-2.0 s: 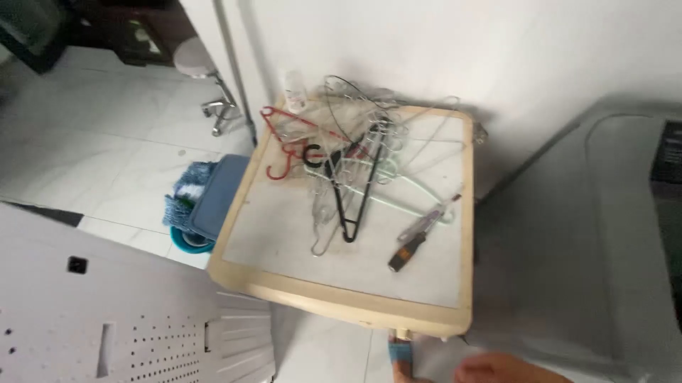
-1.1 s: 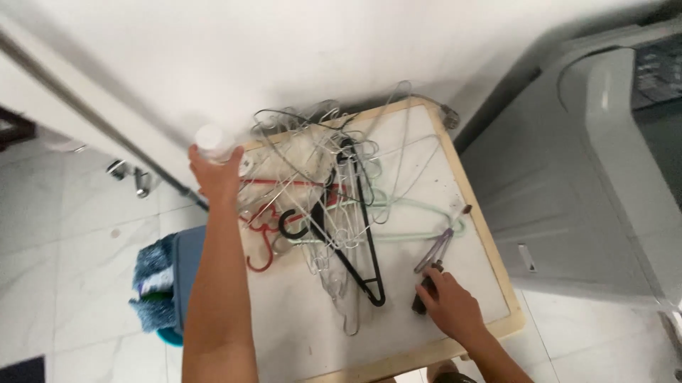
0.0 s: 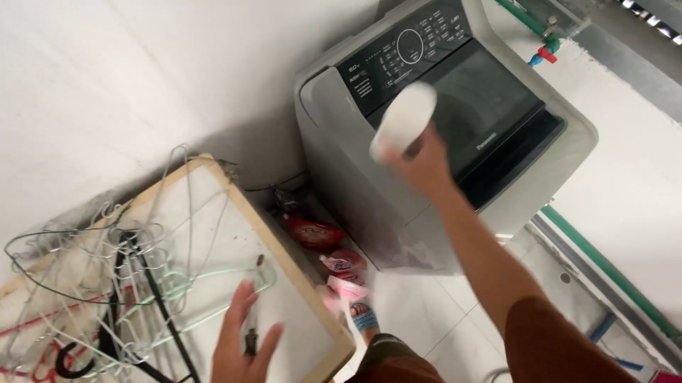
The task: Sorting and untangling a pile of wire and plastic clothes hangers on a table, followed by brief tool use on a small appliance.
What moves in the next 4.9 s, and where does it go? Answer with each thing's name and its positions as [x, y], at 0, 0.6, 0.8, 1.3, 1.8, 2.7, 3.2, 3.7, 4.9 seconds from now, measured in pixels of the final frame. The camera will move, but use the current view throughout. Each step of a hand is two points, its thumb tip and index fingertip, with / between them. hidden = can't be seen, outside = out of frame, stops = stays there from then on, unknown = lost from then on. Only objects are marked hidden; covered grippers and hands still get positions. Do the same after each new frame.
white plastic bottle: [405, 120] [416, 98] [423, 104] stops
black and orange screwdriver: [250, 338] [250, 338] [250, 338] [265, 342] [283, 360] outside stops
purple toothbrush: [256, 279] [256, 279] [256, 279] [256, 297] [279, 335] [255, 371] stops
dark green wire hanger: [80, 266] [80, 266] [80, 266] [80, 266] [80, 266] [84, 274] [60, 316] [202, 298] [296, 265]
bunch of silver wire hangers: [85, 293] [85, 293] [85, 293] [85, 293] [85, 293] [85, 293] [85, 293] [85, 293] [93, 305]
left hand: [279, 329]/[244, 286] outside outside [249, 326]/[249, 323] [263, 367]/[264, 361] [118, 293]/[112, 287] outside/[97, 371] [141, 323]/[124, 316] [127, 347]/[126, 338]
right hand: [386, 149]/[413, 115] [424, 109]/[439, 114] [322, 257]/[315, 251] [245, 329]/[256, 345] [278, 366]/[283, 364] [219, 349]/[218, 353] [136, 333]/[128, 351] [285, 285]/[278, 296] [345, 317]/[335, 292]

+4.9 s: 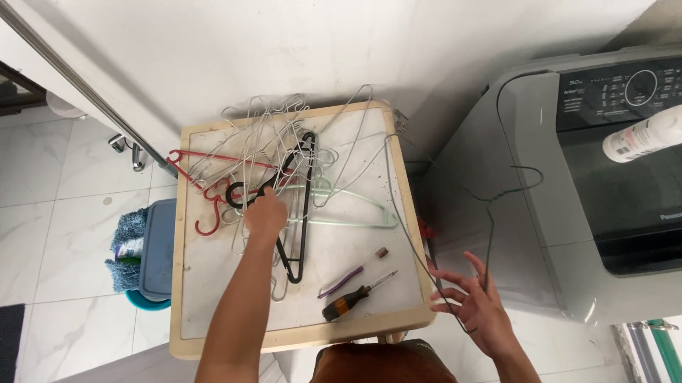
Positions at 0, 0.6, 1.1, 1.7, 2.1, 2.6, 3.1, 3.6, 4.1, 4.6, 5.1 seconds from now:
dark green wire hanger: [448, 213] [400, 206] [312, 158] [319, 167] [355, 165] [386, 171] [356, 152] [406, 150] [468, 136] [498, 174] [495, 205]
black plastic hanger: [288, 202] [293, 200] [290, 198] [285, 185] [309, 176] [324, 176] [334, 197] stops
bunch of silver wire hangers: [261, 165] [252, 142] [249, 148] [220, 161] [190, 163] [175, 217] [227, 206] [218, 211] [203, 253] [309, 323] [300, 304]
left hand: [272, 206]/[270, 200] [241, 175]/[240, 194] [226, 187]/[227, 222] [195, 219]/[222, 232] [167, 213]/[194, 219] [172, 286]/[194, 287] [232, 282]/[249, 274] [231, 269]/[257, 261] [217, 277]/[238, 280] [336, 347]/[342, 352] [342, 368]/[347, 361]
right hand: [470, 277]/[464, 255] [421, 259]/[408, 235] [328, 231]/[323, 222] [329, 232]/[326, 237] [340, 234]/[339, 243] [351, 221]/[342, 216] [303, 235]/[289, 249] [304, 218]/[294, 218] [378, 203]/[376, 213] [449, 235]/[444, 240] [432, 280]/[418, 277]

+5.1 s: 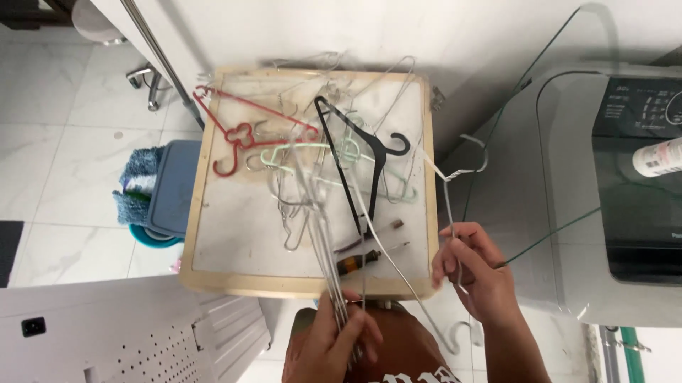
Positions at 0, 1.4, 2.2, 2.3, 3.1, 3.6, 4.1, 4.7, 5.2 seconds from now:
dark green wire hanger: [559, 160] [373, 99] [329, 172] [356, 167] [461, 177] [488, 191] [489, 205] [466, 198] [457, 220]
bunch of silver wire hangers: [325, 245] [347, 200] [306, 196] [314, 196] [478, 201] [484, 212] [486, 216] [456, 202] [458, 215]
left hand: [357, 308]/[361, 304] [370, 258]/[364, 264] [334, 240]/[337, 242] [338, 241]/[341, 248] [462, 291]/[452, 300] [462, 251]/[420, 217] [459, 255]/[457, 220] [441, 230]/[419, 213] [428, 293]/[425, 277]
right hand: [456, 243]/[443, 238] [363, 192]/[358, 197] [357, 242]/[358, 203] [348, 248]/[342, 209] [493, 221]/[481, 240] [507, 238]/[498, 263] [514, 249]/[491, 266] [492, 231]/[477, 228] [471, 266]/[471, 268]

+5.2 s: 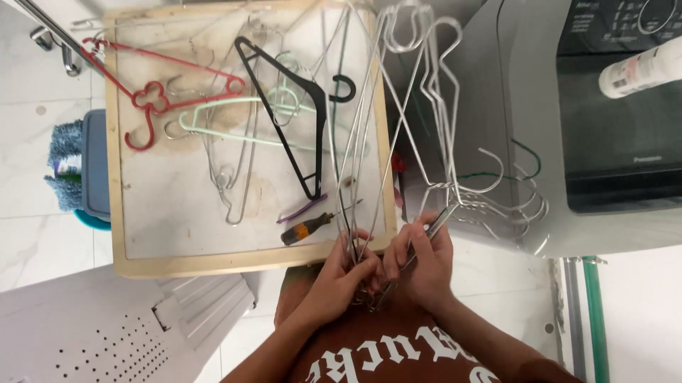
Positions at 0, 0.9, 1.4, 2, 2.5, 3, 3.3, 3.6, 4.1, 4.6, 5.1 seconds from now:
dark green wire hanger: [400, 176] [368, 109] [378, 134] [398, 160] [403, 162] [399, 152] [387, 158] [379, 160] [382, 159] [357, 157] [352, 167]
bunch of silver wire hangers: [400, 170] [377, 123] [366, 152] [381, 189] [389, 195] [395, 191] [383, 196] [375, 197] [361, 204] [350, 199] [336, 195]
left hand: [373, 258]/[371, 241] [368, 223]/[350, 245] [357, 171]/[301, 148] [354, 176]/[356, 176] [383, 188]/[331, 164] [406, 198]/[415, 185] [392, 190]/[393, 174] [384, 187]/[388, 183] [366, 174]/[375, 174] [349, 174]/[365, 160] [335, 180]/[346, 152]
right hand: [414, 227]/[413, 229] [385, 203]/[371, 192] [379, 229]/[373, 220] [410, 241]/[403, 216] [422, 225]/[406, 249] [397, 217]/[391, 246] [382, 224]/[374, 237] [367, 228]/[370, 246] [363, 219]/[353, 245] [353, 222]/[362, 251] [359, 229]/[365, 263]

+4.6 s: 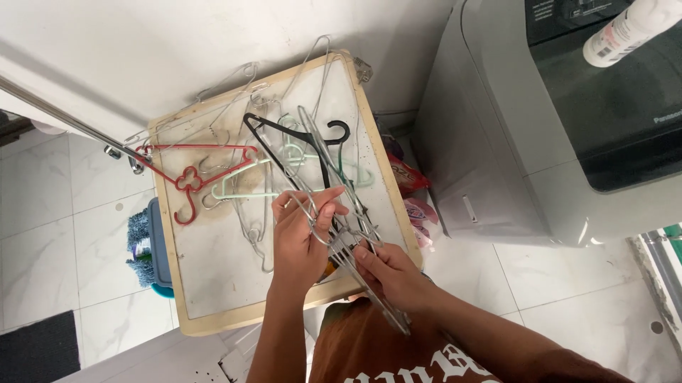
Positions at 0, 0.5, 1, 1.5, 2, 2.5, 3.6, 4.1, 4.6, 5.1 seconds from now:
dark green wire hanger: [347, 189] [343, 200] [355, 189] [342, 196] [341, 197] [346, 196] [382, 171] [391, 174] [344, 199] [344, 190]
bunch of silver wire hangers: [343, 229] [330, 228] [328, 234] [326, 236] [325, 249] [329, 249] [315, 244] [304, 262] [325, 248] [307, 255]
left hand: [328, 209]/[343, 193] [321, 216]/[328, 190] [302, 238]/[328, 219] [303, 247]/[324, 238] [298, 240]/[321, 239] [301, 233]/[320, 214] [306, 250]/[321, 251] [272, 243]/[293, 242] [293, 241]/[316, 236] [278, 247]/[308, 245]
right hand: [356, 248]/[371, 273] [360, 253]/[374, 284] [364, 244]/[372, 274] [350, 248]/[352, 279] [348, 251]/[346, 270] [348, 265]/[351, 269] [369, 220]/[368, 238] [382, 212]/[383, 228] [343, 259]/[346, 275] [365, 236]/[341, 244]

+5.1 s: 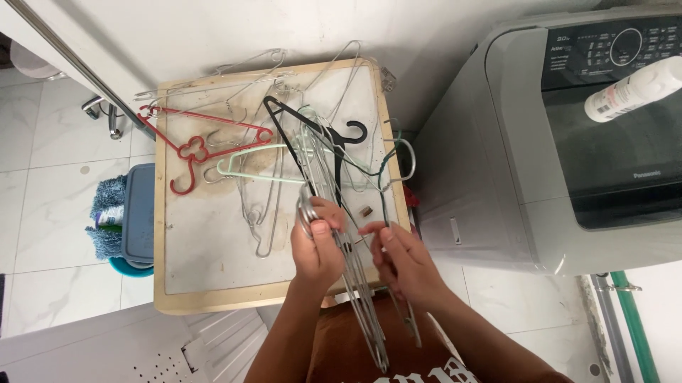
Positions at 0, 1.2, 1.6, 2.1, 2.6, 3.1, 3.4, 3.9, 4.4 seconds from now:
dark green wire hanger: [376, 181] [368, 199] [379, 204] [376, 206] [379, 196] [385, 193] [378, 193] [396, 189] [366, 207]
bunch of silver wire hangers: [339, 234] [343, 240] [348, 244] [350, 241] [351, 241] [356, 241] [356, 241] [346, 236] [335, 231]
left hand: [314, 221]/[338, 225] [369, 213]/[362, 212] [348, 206]/[346, 210] [344, 210]/[351, 210] [345, 211]/[351, 210] [352, 208]/[357, 210] [357, 209]/[362, 210] [341, 206]/[350, 205] [337, 207]/[353, 213]
right hand: [390, 228]/[363, 232] [363, 256]/[358, 248] [380, 248]/[366, 244] [373, 248]/[359, 243] [375, 241]/[362, 236] [376, 236]/[368, 226] [378, 228]/[370, 219] [401, 229]/[390, 219] [374, 250]/[367, 265]

